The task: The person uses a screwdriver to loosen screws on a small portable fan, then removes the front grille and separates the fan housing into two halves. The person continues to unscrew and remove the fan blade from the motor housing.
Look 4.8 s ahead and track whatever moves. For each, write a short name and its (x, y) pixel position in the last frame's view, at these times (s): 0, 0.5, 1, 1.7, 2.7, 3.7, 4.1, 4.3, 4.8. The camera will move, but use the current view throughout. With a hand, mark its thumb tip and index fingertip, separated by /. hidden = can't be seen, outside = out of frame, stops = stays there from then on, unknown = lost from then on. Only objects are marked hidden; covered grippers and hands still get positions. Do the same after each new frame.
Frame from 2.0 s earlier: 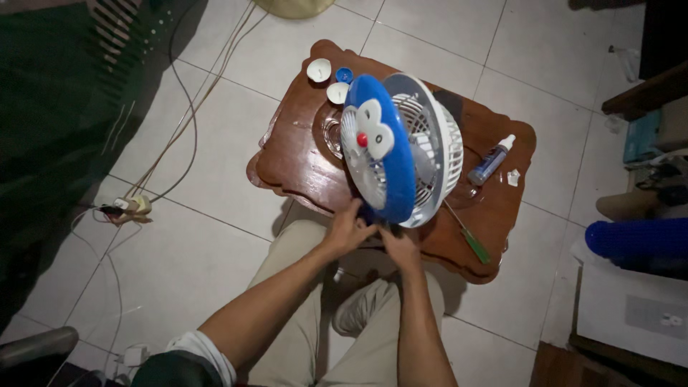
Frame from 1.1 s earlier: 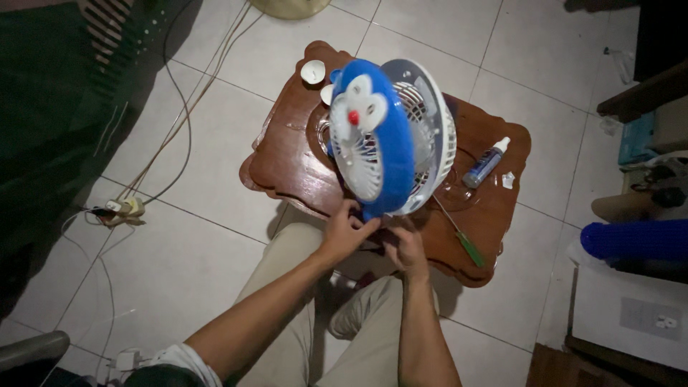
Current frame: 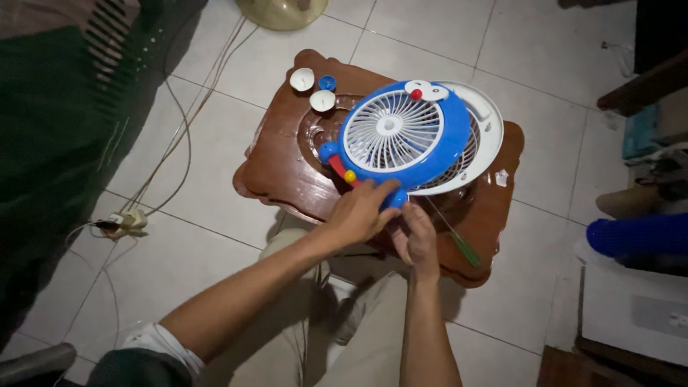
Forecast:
blue front fan grille: (400, 138) (400, 136) (381, 137) (393, 132) (271, 138) (266, 166) (288, 152) (290, 148) (291, 146)
white rear fan housing with blade: (473, 140) (474, 142) (456, 145) (463, 154) (435, 139) (446, 135) stops
left hand: (397, 209)/(393, 182) (379, 220)/(412, 198) (383, 225)/(414, 202) (404, 203)/(419, 200) (315, 207)/(322, 173) (222, 203)/(208, 179) (238, 184)/(238, 164) (241, 181)/(237, 161) (245, 180)/(239, 162)
right hand: (408, 203)/(393, 196) (414, 206)/(396, 194) (414, 214)/(402, 197) (425, 221)/(409, 205) (420, 215)/(422, 218) (330, 200)/(338, 183) (334, 198)/(344, 184) (337, 196)/(343, 187) (341, 190)/(347, 187)

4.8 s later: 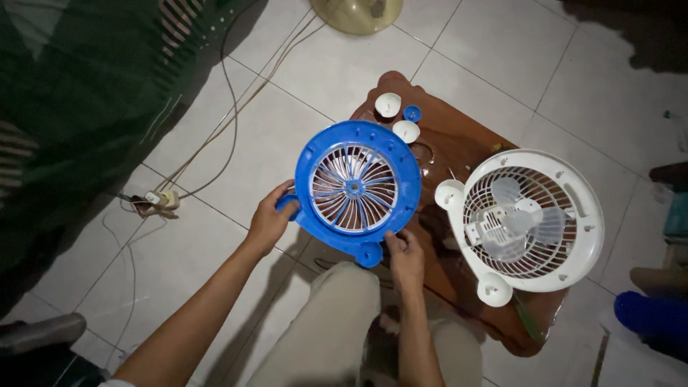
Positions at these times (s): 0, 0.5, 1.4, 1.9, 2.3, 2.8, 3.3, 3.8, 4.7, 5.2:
blue front fan grille: (356, 188) (355, 189) (352, 193) (361, 188) (371, 203) (390, 229) stops
white rear fan housing with blade: (527, 223) (527, 223) (523, 231) (519, 230) (523, 236) (523, 243) (481, 303) (423, 346) (402, 357) (403, 358)
long green-handled screwdriver: (526, 317) (526, 317) (526, 317) (526, 317) (526, 317) (526, 317) (526, 317) (526, 317) (484, 249) (469, 238)
left hand: (296, 205)/(294, 183) (297, 195)/(288, 176) (294, 188)/(291, 175) (305, 182)/(298, 167) (315, 191)/(301, 166) (461, 203)/(449, 176) (409, 283)/(424, 277) (362, 333)/(381, 307) (349, 350)/(354, 319) (341, 369)/(341, 320)
right hand: (389, 235)/(394, 230) (456, 309)/(451, 300) (504, 305)/(531, 308) (501, 304)/(528, 309) (522, 300)/(525, 293) (518, 301)/(529, 288) (530, 371)/(529, 345) outside/(476, 379) (507, 303)/(513, 297) (491, 279)/(497, 280)

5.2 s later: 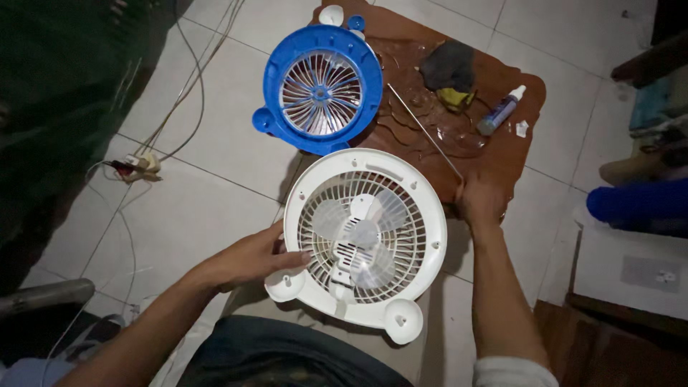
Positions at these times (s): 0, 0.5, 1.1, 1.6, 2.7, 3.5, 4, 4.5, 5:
white rear fan housing with blade: (363, 238) (374, 256) (370, 270) (362, 282) (308, 312) (288, 217) (321, 227) (311, 258) (286, 254)
long green-handled screwdriver: (432, 141) (500, 236) (456, 248) (426, 264) (478, 259) (422, 150) (435, 155) (432, 167) (432, 167)
left hand: (307, 258)/(308, 225) (336, 164)/(339, 157) (366, 190)/(393, 179) (371, 199)/(381, 193) (303, 235)/(304, 235) (221, 156)/(231, 179) (257, 172)/(265, 190) (253, 194)/(254, 215) (209, 196)/(217, 213)
right hand: (463, 181)/(469, 181) (490, 301)/(490, 276) (451, 344)/(460, 312) (440, 343)/(447, 315) (459, 348)/(461, 328) (441, 198)/(448, 195) (457, 235)/(458, 237) (403, 249)/(400, 247) (399, 238)/(397, 237)

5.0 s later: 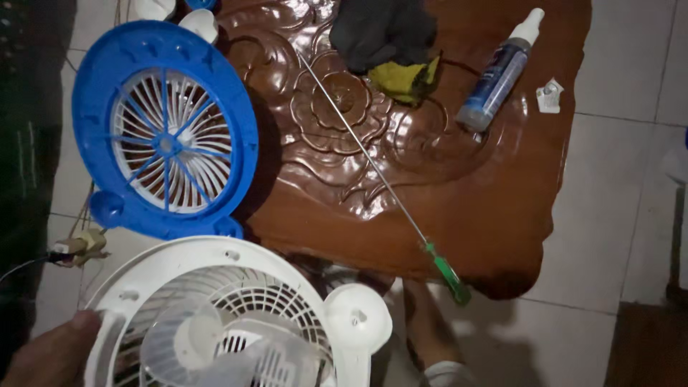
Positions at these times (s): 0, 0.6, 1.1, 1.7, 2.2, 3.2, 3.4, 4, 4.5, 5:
white rear fan housing with blade: (231, 328) (219, 320) (249, 317) (206, 323) (184, 283) (205, 305) (203, 342) outside outside outside
long green-handled screwdriver: (385, 183) (385, 183) (385, 183) (385, 183) (385, 183) (385, 183) (385, 183) (385, 183) (382, 127) (385, 140)
left hand: (87, 304)/(120, 310) (94, 302)/(126, 313) (129, 292)/(156, 306) (113, 256)/(150, 273) (90, 219)/(140, 240) (89, 250)/(138, 264) (66, 287)/(122, 294) outside/(143, 386) outside/(131, 381) outside/(103, 350)
right hand: (400, 233)/(397, 231) (396, 242)/(395, 241) (424, 279)/(422, 276) (249, 111)/(254, 116) outside (319, 50)/(324, 42) (374, 230)/(374, 209) (417, 300)/(409, 274) (418, 177)/(429, 166) (418, 196)/(429, 186)

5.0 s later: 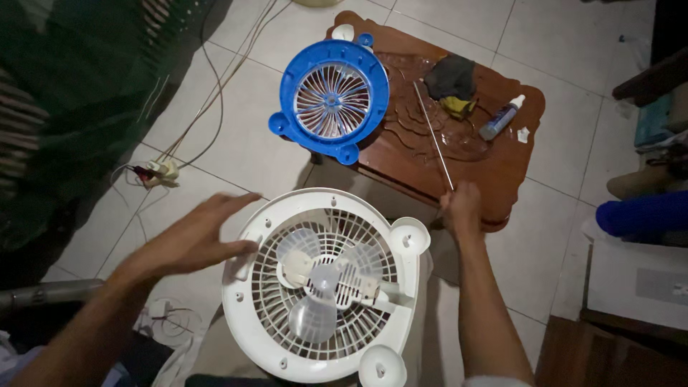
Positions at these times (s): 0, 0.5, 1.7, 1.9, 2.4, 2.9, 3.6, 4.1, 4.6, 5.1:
white rear fan housing with blade: (320, 285) (310, 305) (323, 321) stops
long green-handled screwdriver: (437, 148) (425, 228) (383, 241) (387, 236) (382, 238) (377, 238) (376, 235) (380, 235) (377, 232) (390, 229)
left hand: (258, 245)/(261, 196) (354, 230)/(351, 225) (356, 249)/(383, 219) (357, 249)/(384, 215) (357, 251)/(384, 229) (356, 252)/(384, 229) (365, 246)/(383, 229) (371, 246)/(380, 233) (378, 244)/(374, 232) (378, 243)/(370, 228)
right hand: (447, 192)/(456, 187) (434, 327)/(436, 304) (383, 340)/(394, 307) (383, 339)/(397, 308) (380, 336)/(394, 306) (373, 334)/(386, 301) (369, 326)/(383, 294) (369, 324)/(385, 294) (368, 323)/(384, 293) (375, 325)/(393, 295)

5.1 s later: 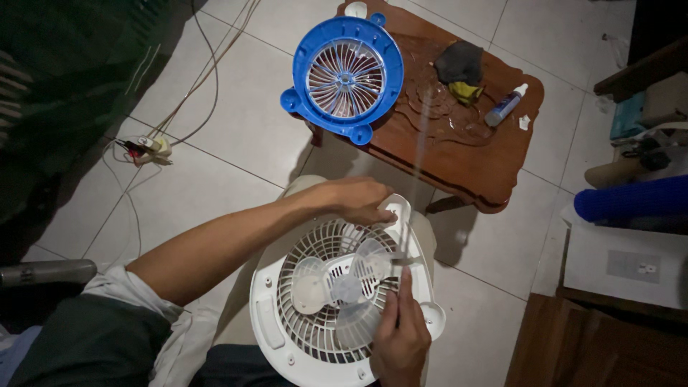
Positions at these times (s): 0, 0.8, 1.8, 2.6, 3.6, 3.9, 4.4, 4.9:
long green-handled screwdriver: (412, 204) (405, 205) (393, 206) (393, 205) (402, 201) (404, 201) (413, 200) (414, 199)

